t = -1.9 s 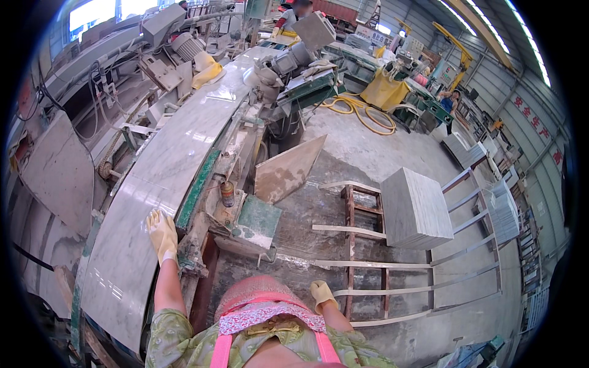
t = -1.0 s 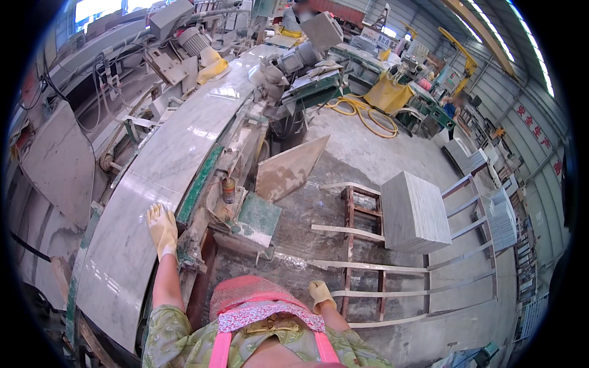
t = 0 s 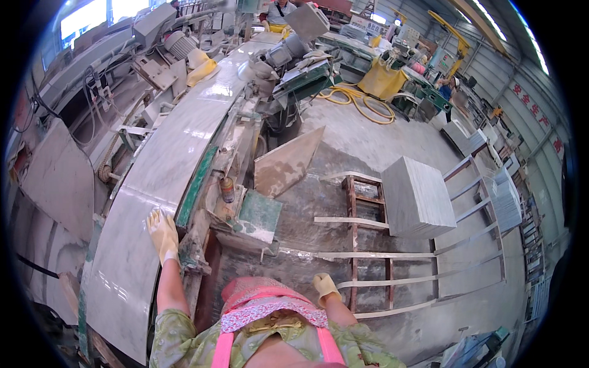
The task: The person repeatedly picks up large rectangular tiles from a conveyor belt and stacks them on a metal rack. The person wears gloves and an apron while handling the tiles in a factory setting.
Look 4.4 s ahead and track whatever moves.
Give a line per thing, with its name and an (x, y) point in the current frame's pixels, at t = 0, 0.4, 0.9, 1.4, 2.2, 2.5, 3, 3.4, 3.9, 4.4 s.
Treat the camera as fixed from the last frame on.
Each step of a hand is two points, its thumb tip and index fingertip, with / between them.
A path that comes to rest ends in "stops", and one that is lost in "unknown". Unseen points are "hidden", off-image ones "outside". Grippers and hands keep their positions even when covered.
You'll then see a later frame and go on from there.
polished grey-white marble tile: (127, 267) (127, 267) (127, 267) (127, 267) (131, 281) (126, 279) (121, 279) (125, 265) (135, 284) (145, 283)
left hand: (168, 217)/(158, 211) (170, 218)/(161, 211) (166, 216)/(158, 211) (115, 301)/(106, 307) (121, 348)/(119, 361) (127, 349)/(126, 364) (132, 349)/(131, 361) (126, 337)/(123, 346) (121, 341)/(111, 354) (123, 341)/(111, 354)
right hand: (318, 279)/(315, 281) (320, 279)/(317, 281) (317, 277)/(314, 277) (313, 262)/(313, 266) (295, 265)/(293, 263) (302, 260)/(300, 258) (316, 268)/(313, 269) (300, 257)/(298, 261) (192, 210)/(191, 204) (153, 219)/(147, 210)

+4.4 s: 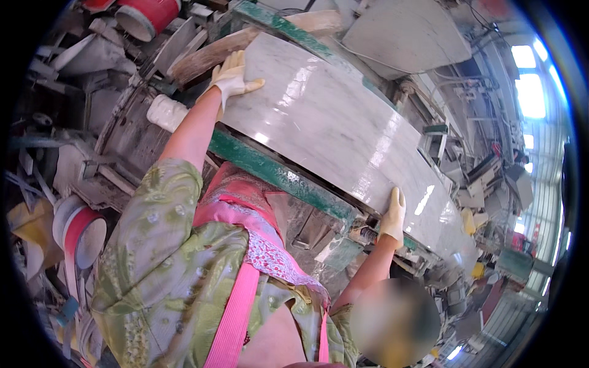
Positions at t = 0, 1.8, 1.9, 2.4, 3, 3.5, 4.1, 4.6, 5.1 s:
polished grey-white marble tile: (313, 124) (330, 199) (334, 208) (311, 318) (306, 345) (313, 339) (307, 347) (303, 350) (303, 350)
left hand: (261, 84)/(241, 51) (338, 55)/(325, 61) (355, 65)/(342, 69) (398, 308)/(391, 306) (344, 353)/(338, 355) (346, 349)/(341, 349) (335, 355)/(337, 353) (336, 315)/(336, 308) (337, 324)/(334, 317)
right hand: (393, 198)/(400, 188) (354, 288)/(345, 276) (347, 296)/(340, 283) (255, 353)/(264, 344) (264, 351)/(259, 340) (276, 342)/(274, 335) (264, 350)/(268, 341) (255, 352)/(252, 346) (251, 325)/(248, 322)

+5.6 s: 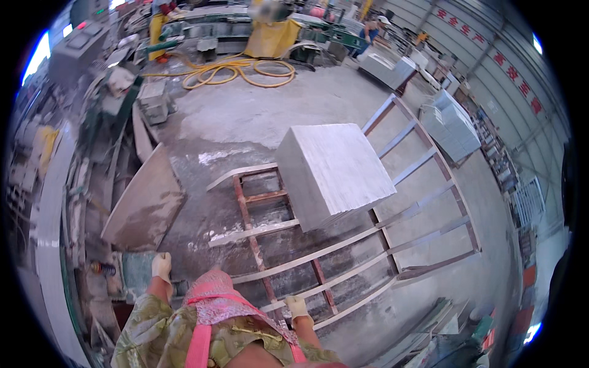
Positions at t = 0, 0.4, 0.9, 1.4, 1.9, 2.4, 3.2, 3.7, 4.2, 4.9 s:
left hand: (168, 251)/(170, 256) (134, 272)/(132, 267) (68, 315)/(64, 312) (79, 323)/(68, 321) (87, 343)/(74, 340) (89, 360)/(81, 363) (86, 359)/(82, 364) (91, 367)/outside outside (76, 331)/(72, 329)
right hand: (287, 298)/(285, 300) (274, 307)/(277, 308) (168, 311)/(169, 308) (186, 311)/(189, 314) (203, 313)/(204, 314) (188, 313)/(190, 311) (199, 319)/(201, 319) (195, 321)/(197, 321) (186, 319)/(189, 318) (229, 325)/(231, 324)

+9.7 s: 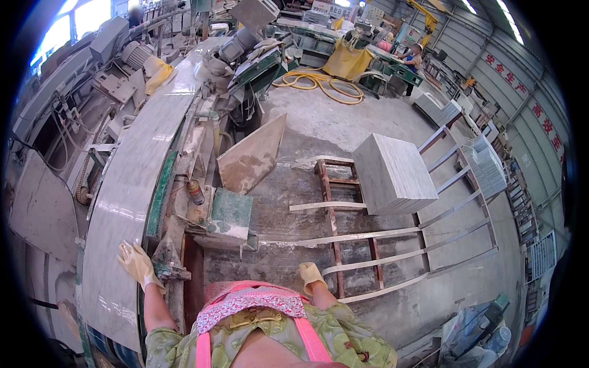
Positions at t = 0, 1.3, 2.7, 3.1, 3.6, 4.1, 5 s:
polished grey-white marble tile: (112, 262) (112, 262) (112, 262) (112, 262) (94, 307) (106, 309) (78, 317)
left hand: (134, 245)/(125, 243) (134, 245)/(125, 243) (135, 249)/(127, 247) (122, 279)/(114, 279) (129, 352)/(128, 365) (133, 352)/outside (115, 340)/(116, 362)
right hand: (301, 266)/(299, 268) (299, 266)/(297, 267) (300, 264)/(299, 269) (291, 260)/(293, 264) (273, 252)/(274, 256) (282, 259)/(282, 262) (248, 241)/(245, 244)

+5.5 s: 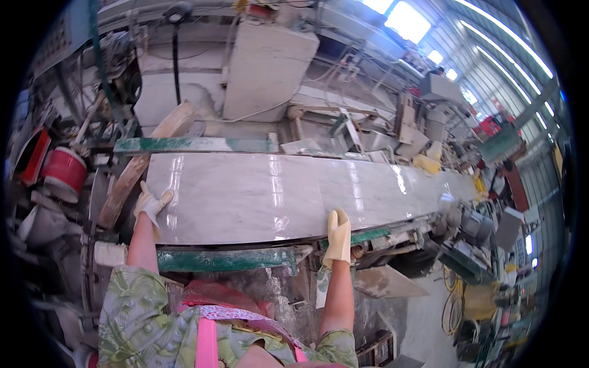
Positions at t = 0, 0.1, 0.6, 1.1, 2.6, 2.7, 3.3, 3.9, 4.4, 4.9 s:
polished grey-white marble tile: (236, 198) (234, 198) (223, 200) (222, 195) (214, 226) (219, 225) (268, 257) (370, 367) outside (394, 364)
left hand: (172, 196)/(141, 181) (170, 196)/(140, 180) (164, 195)/(137, 180) (151, 190)/(138, 187) (152, 172)/(152, 171) (151, 169)/(151, 168) (174, 137)/(179, 140) (424, 298)/(418, 307) (421, 351)/(418, 357) (429, 349)/(424, 352)
right hand: (335, 214)/(338, 210) (327, 206)/(334, 202) (318, 204)/(324, 199) (311, 208)/(322, 199) (319, 250)/(327, 247) (315, 251)/(325, 247) (338, 294)/(323, 292) outside outside outside

